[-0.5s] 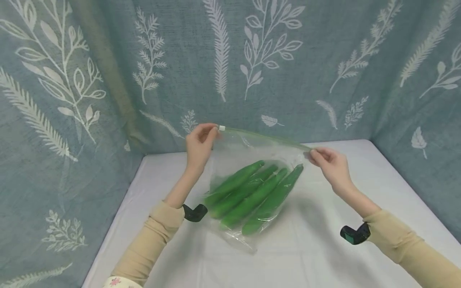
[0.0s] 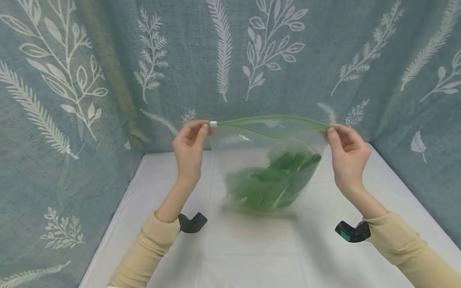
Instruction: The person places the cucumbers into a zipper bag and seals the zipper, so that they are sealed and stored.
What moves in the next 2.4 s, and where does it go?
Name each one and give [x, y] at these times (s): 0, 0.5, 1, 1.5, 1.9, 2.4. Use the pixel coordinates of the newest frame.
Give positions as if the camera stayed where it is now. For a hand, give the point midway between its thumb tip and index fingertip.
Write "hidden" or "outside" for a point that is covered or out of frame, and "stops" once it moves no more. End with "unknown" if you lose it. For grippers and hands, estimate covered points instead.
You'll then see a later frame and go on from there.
clear zipper bag of cucumbers: [268, 168] [277, 170] [281, 174] [279, 172] [277, 172] [271, 171]
left hand: [200, 125] [215, 131] [226, 130] [231, 131] [222, 129] [208, 129]
right hand: [316, 127] [331, 120] [237, 124] [234, 132] [254, 135] [299, 135]

